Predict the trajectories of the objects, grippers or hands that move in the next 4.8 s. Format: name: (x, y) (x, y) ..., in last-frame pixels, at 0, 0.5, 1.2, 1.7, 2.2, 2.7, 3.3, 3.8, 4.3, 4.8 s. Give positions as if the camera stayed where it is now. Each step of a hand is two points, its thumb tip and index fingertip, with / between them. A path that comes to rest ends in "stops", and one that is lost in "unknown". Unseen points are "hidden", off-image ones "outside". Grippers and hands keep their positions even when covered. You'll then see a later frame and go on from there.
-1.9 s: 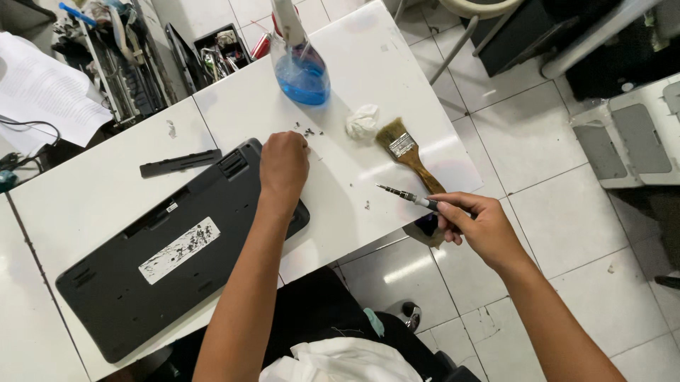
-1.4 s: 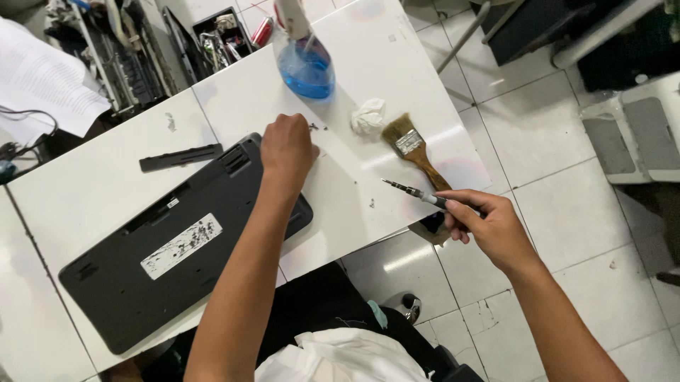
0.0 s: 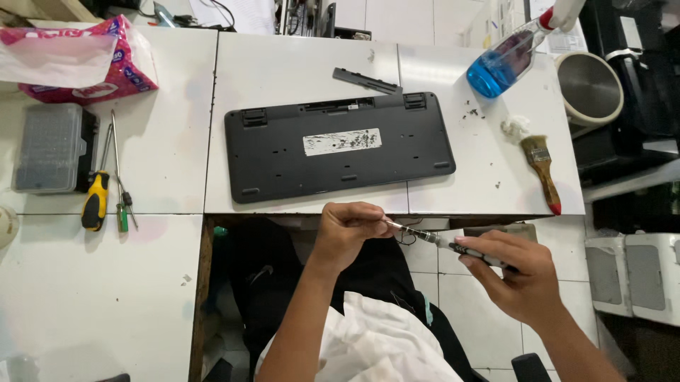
black and silver precision screwdriver: (453, 245) (457, 253) (456, 261) (452, 255) (389, 161) (368, 132) (333, 126) (333, 133) (334, 129) (334, 126)
tiny screw: (385, 219) (387, 232) (386, 247) (383, 245) (343, 153) hidden hidden hidden hidden hidden
left hand: (384, 229)/(381, 217) (380, 241)/(377, 230) (378, 252)/(377, 242) (381, 253)/(383, 243) (315, 149)/(316, 129) (316, 150)/(317, 137) (315, 151)/(316, 136) (316, 150)/(317, 136) (333, 151)/(322, 129) (334, 147)/(334, 131)
right hand: (462, 260)/(460, 241) (468, 266)/(464, 249) (472, 275)/(464, 251) (466, 265)/(455, 247) (398, 162)/(393, 155) (370, 133)/(366, 128) (337, 115)/(348, 124) (339, 130)/(332, 126) (336, 113)/(340, 114) (340, 121)/(345, 122)

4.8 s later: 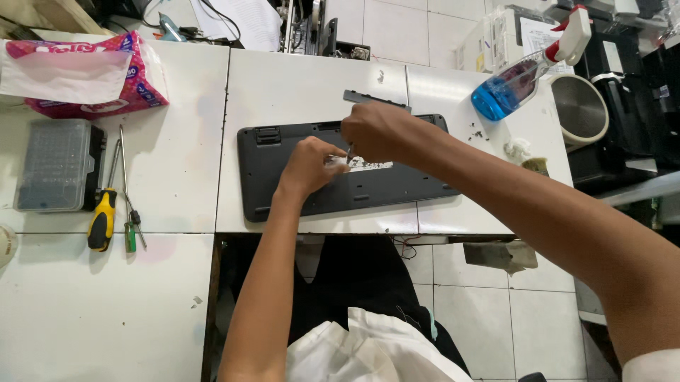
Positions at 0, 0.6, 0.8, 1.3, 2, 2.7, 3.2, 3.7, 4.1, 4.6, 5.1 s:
black and silver precision screwdriver: (351, 150) (345, 155) (347, 153) (354, 155) (385, 145) (524, 164) (619, 241) (608, 253) (593, 251) (566, 234) (504, 257)
tiny screw: hidden hidden hidden hidden hidden hidden hidden hidden hidden (501, 131) (456, 240)
left hand: (348, 168)/(349, 153) (361, 162)/(354, 152) (351, 157)/(352, 157) (353, 166)/(355, 148) (341, 176)/(341, 156) (344, 179)/(347, 170) (484, 196)/(481, 182) (455, 151)/(450, 139) (452, 144)/(450, 151) (497, 137)/(497, 131) (449, 245)/(451, 236)
right hand: (357, 145)/(362, 146) (353, 144)/(358, 141) (354, 147)/(348, 144) (368, 147)/(369, 150) (389, 127)/(399, 141) (538, 164)/(527, 163) (626, 247)/(616, 243) (616, 258)/(607, 253) (601, 253)/(594, 251) (577, 238)/(570, 233) (508, 267)/(505, 248)

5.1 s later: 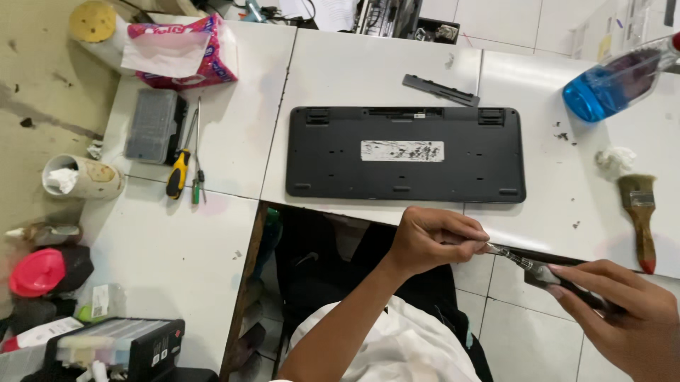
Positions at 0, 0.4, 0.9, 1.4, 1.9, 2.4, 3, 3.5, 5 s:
black and silver precision screwdriver: (550, 276) (513, 284) (491, 283) (486, 283) (485, 281) (480, 283) (484, 301) (437, 259) (346, 144)
tiny screw: (487, 244) (444, 261) (415, 260) (412, 265) (412, 263) (406, 264) (407, 284) (386, 238) hidden
left hand: (479, 248)/(481, 239) (443, 262)/(439, 256) (414, 265)/(409, 259) (411, 269)/(406, 259) (412, 268)/(405, 259) (407, 268)/(401, 261) (404, 288)/(404, 283) (377, 242)/(383, 229) (341, 157)/(340, 154)
right hand: (554, 289)/(555, 266) (517, 302)/(515, 274) (497, 304)/(494, 275) (493, 301)/(487, 276) (490, 300)/(485, 275) (487, 302)/(480, 280) (493, 318)/(480, 292) (442, 266)/(433, 255) (349, 144)/(359, 146)

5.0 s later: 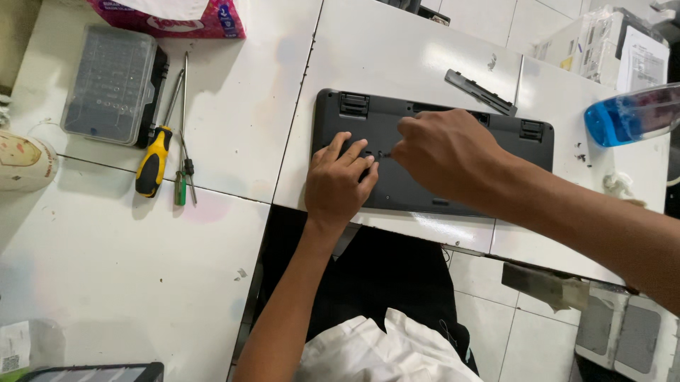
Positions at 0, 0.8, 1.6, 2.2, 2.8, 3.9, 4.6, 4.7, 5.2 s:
black and silver precision screwdriver: (397, 153) (417, 140) (450, 143) (468, 147) (470, 157) (404, 146) (408, 137) (401, 144) (386, 148)
tiny screw: hidden (378, 144) (387, 147) (398, 151) (411, 163) hidden hidden hidden hidden
left hand: (374, 163)/(372, 159) (383, 164)/(369, 140) (384, 158)/(380, 144) (396, 160)/(391, 148) (405, 172)/(407, 147) (374, 161)/(373, 160) stops
right hand: (404, 153)/(414, 157) (422, 146)/(420, 137) (454, 151)/(443, 137) (472, 157)/(460, 142) (475, 163)/(460, 155) (419, 155)/(419, 154) (405, 143)/(402, 125) (412, 148)/(410, 139) (393, 128)/(399, 135)

